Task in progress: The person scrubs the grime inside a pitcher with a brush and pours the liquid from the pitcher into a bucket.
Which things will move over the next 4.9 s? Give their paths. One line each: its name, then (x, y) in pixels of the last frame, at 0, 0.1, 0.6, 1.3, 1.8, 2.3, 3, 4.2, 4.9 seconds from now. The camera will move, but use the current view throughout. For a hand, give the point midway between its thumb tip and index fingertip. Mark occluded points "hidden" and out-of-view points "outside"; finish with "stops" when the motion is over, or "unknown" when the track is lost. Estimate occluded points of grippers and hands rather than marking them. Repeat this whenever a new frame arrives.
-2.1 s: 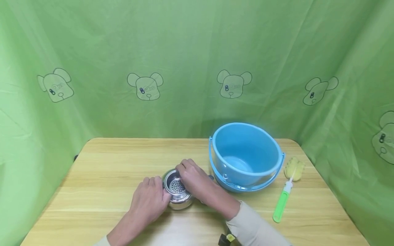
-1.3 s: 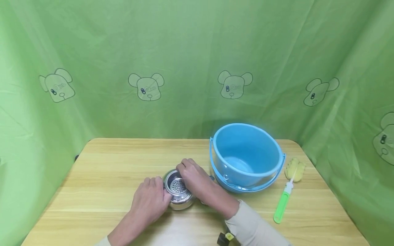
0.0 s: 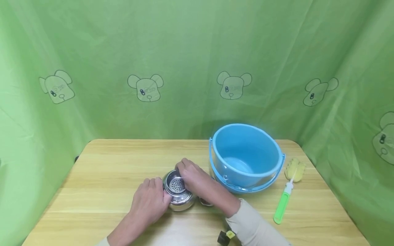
round steel tea strainer: (177, 184) (177, 183) (178, 182) (186, 183) (194, 188) (199, 190) (203, 195) (207, 205) (206, 210)
right hand: (191, 171) (192, 170) (192, 169) (199, 172) (207, 175) (212, 177) (214, 182) (219, 191) (218, 195)

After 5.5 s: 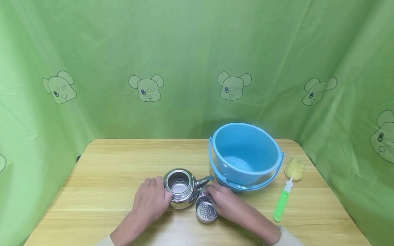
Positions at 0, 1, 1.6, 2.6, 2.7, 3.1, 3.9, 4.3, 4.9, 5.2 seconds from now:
right hand: (218, 195) (218, 195) (226, 195) (241, 200) (243, 201) (251, 202) (276, 193) (284, 191) (290, 195) (290, 200)

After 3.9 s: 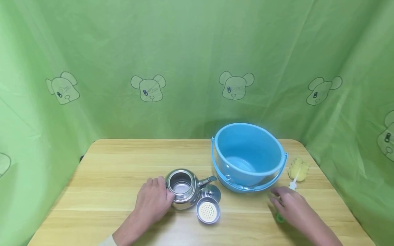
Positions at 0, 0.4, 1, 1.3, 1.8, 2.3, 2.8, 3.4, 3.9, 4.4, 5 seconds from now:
yellow sponge brush with green handle: (292, 186) (292, 186) (292, 186) (292, 186) (292, 187) (291, 186) (290, 184) (291, 178) (295, 170) (300, 165) (304, 156)
right hand: (279, 194) (287, 192) (294, 196) (294, 201) (295, 200) (295, 199) (296, 196) (298, 189) (304, 180) (308, 173) (311, 166)

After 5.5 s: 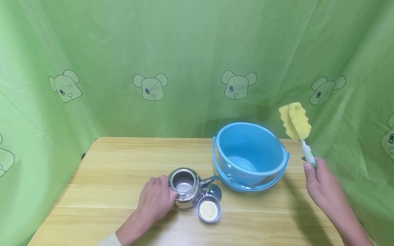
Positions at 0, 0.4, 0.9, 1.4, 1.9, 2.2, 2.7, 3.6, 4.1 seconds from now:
yellow sponge brush with green handle: (307, 150) (307, 148) (298, 146) (284, 145) (267, 146) (257, 148) (242, 154) (219, 166) (211, 172)
right hand: (314, 160) (315, 158) (308, 156) (299, 155) (284, 155) (274, 156) (260, 161) (240, 171) (233, 175)

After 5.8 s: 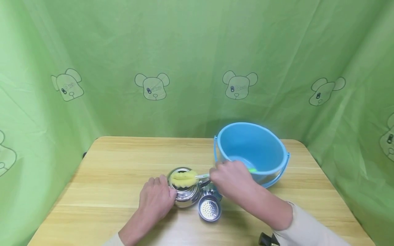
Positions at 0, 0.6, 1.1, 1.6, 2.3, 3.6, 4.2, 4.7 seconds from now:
yellow sponge brush with green handle: (205, 176) (197, 180) (193, 181) (190, 176) (187, 173) (185, 171) (185, 168) (189, 165)
right hand: (230, 176) (215, 176) (210, 177) (205, 174) (196, 171) stops

